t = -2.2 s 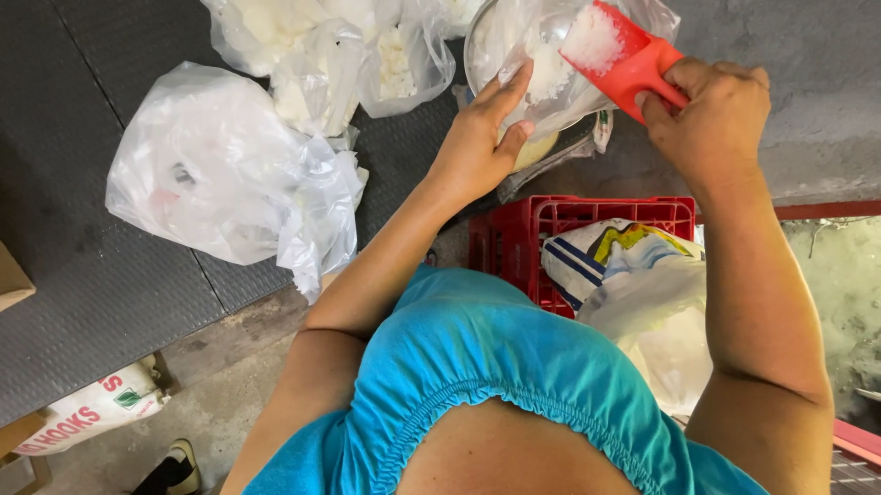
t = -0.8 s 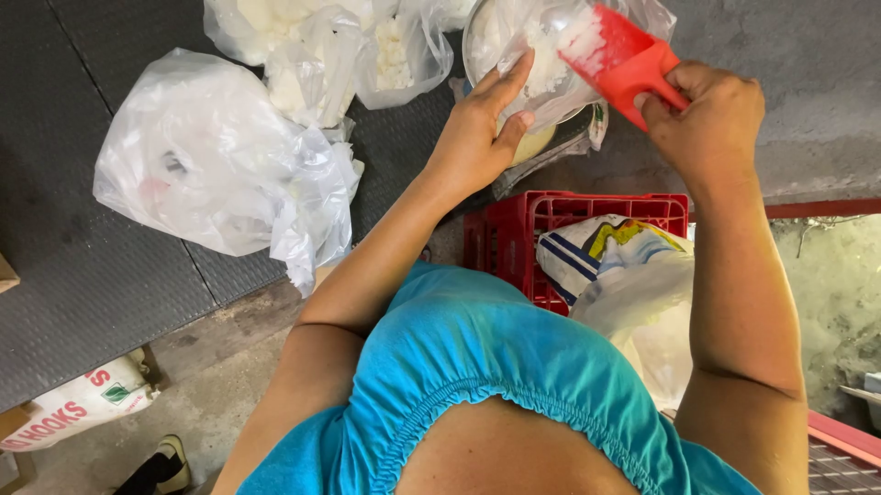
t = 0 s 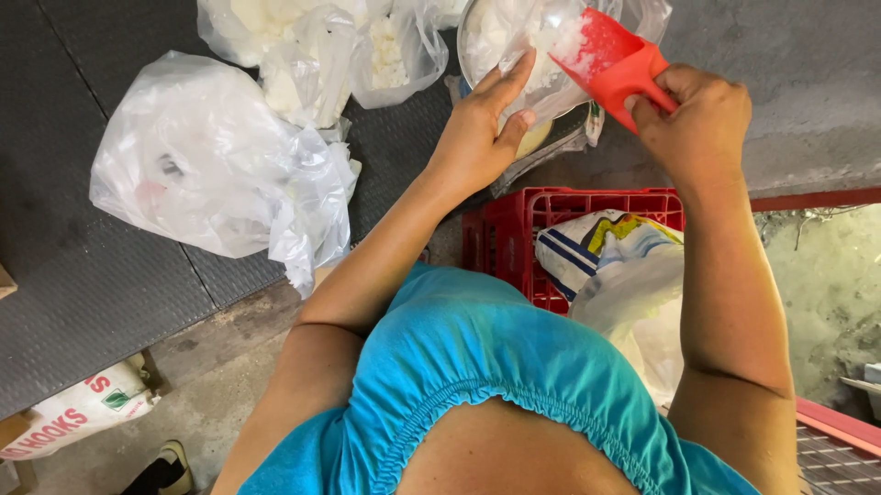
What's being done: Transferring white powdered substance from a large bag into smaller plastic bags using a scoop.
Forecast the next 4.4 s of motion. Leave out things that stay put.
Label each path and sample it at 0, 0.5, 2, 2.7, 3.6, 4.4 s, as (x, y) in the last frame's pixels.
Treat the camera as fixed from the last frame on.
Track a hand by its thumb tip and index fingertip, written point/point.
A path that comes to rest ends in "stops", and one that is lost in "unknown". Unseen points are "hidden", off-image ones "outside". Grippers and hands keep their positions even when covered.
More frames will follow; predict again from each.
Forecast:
red plastic scoop: (615, 66) (623, 63) (608, 71) (609, 55) (618, 79) (765, 317)
left hand: (531, 116)/(531, 50) (531, 114)/(531, 47) (534, 114)/(534, 48) (535, 114)/(538, 47) (544, 125)/(540, 45) (663, 246)/(695, 211)
right hand: (645, 105)/(656, 96) (649, 101)/(663, 97) (638, 111)/(655, 98) (622, 103)/(626, 110) (638, 131)/(646, 131) (766, 334)/(775, 350)

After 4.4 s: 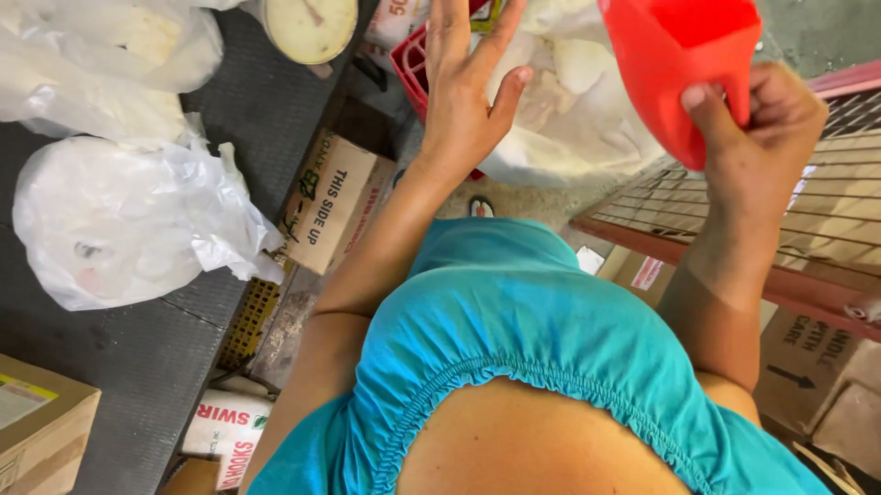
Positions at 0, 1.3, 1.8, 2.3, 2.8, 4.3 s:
red plastic scoop: (684, 69) (566, 59) (556, 94) (553, 72) (536, 108) (563, 101)
left hand: (524, 67)/(512, 5) (512, 100)/(513, 39) (511, 100)/(511, 42) (507, 104)/(506, 42) (505, 104)/(503, 45) (501, 80)/(501, 29)
right hand: (696, 89)/(715, 102) (575, 80)/(581, 75) (562, 136)/(571, 124) (571, 98)/(570, 96) (542, 141)/(552, 123) (581, 132)/(596, 134)

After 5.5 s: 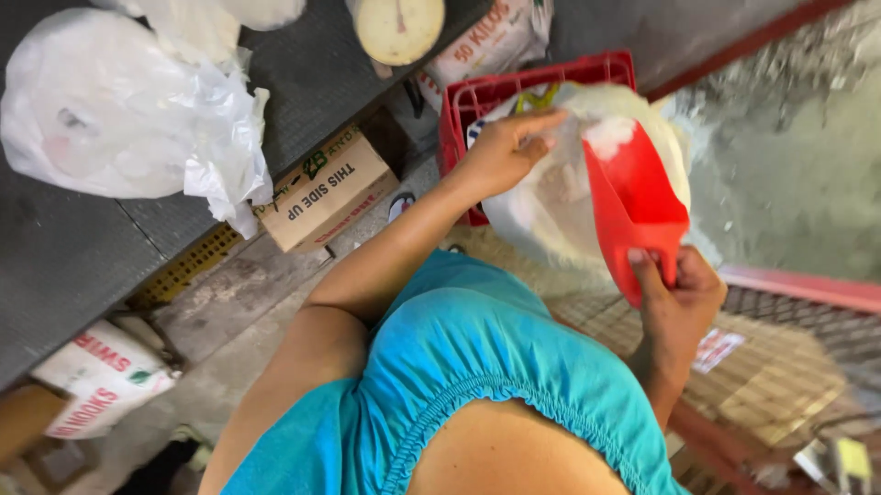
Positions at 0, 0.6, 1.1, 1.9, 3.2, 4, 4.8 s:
red plastic scoop: (636, 203) (586, 64) outside outside outside outside outside
left hand: (554, 139)/(565, 105) (466, 58)/outside outside (411, 3)/outside outside outside outside
right hand: (636, 251)/(646, 260) (605, 120)/(619, 122) (558, 6)/(578, 21) outside outside outside outside

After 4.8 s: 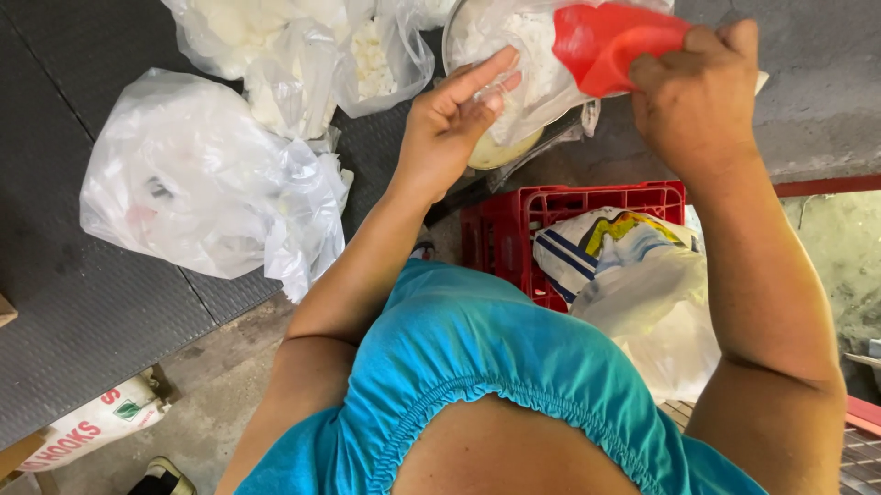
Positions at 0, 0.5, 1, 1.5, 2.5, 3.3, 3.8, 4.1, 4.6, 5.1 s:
red plastic scoop: (613, 47) (590, 67) (622, 126) (738, 275) (612, 216) (600, 222) (634, 256) (637, 250) (607, 209) (611, 211)
left hand: (502, 103)/(507, 58) (519, 104)/(519, 44) (599, 187)/(567, 106) (666, 278)/(696, 217) (620, 226)/(676, 212) (627, 223)/(684, 209) stops
right hand: (661, 93)/(654, 93) (629, 118)/(624, 105) (632, 166)/(651, 170) (738, 297)/(742, 318) (616, 243)/(622, 235) (611, 242)/(616, 241) (643, 274)/(646, 275) (645, 271)/(662, 260) (613, 227)/(623, 212) (612, 225)/(620, 216)

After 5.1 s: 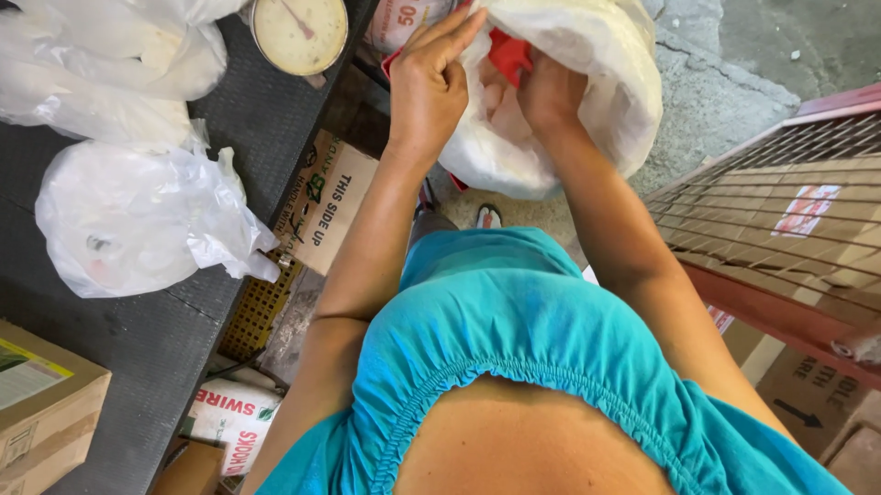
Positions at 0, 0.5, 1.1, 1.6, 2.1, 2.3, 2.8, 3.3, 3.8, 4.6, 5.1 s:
red plastic scoop: (508, 55) (499, 56) (506, 72) (541, 113) (565, 129) (539, 104) outside outside outside outside outside
left hand: (446, 63)/(480, 11) (444, 64)/(478, 13) (440, 64)/(472, 10) (436, 68)/(466, 14) (425, 71)/(435, 33) (407, 94)/(405, 61) (129, 57)/(97, 33) (101, 57)/(61, 31) (113, 55)/outside (134, 40)/(131, 9) (166, 30)/(121, 1)
right hand: (518, 70)/(521, 55) (510, 64)/(511, 50) (525, 89)/(532, 74) (563, 157)/(581, 158) (598, 181)/(619, 179) (574, 153)/(599, 154) (393, 37)/(409, 23) outside outside outside outside

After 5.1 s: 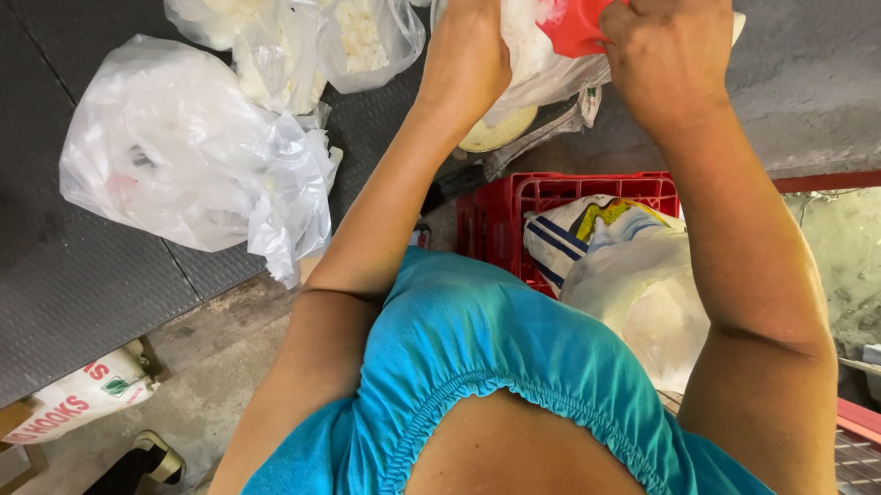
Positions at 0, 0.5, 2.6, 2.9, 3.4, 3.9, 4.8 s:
red plastic scoop: (575, 25) (575, 33) (719, 260) (693, 267) (626, 204) (618, 176) (611, 190)
right hand: (631, 40)/(623, 38) (631, 61)/(625, 54) (725, 297)/(732, 309) (692, 303)/(706, 316) (635, 229)/(640, 215) (616, 209)/(619, 201) (623, 203)/(616, 194)

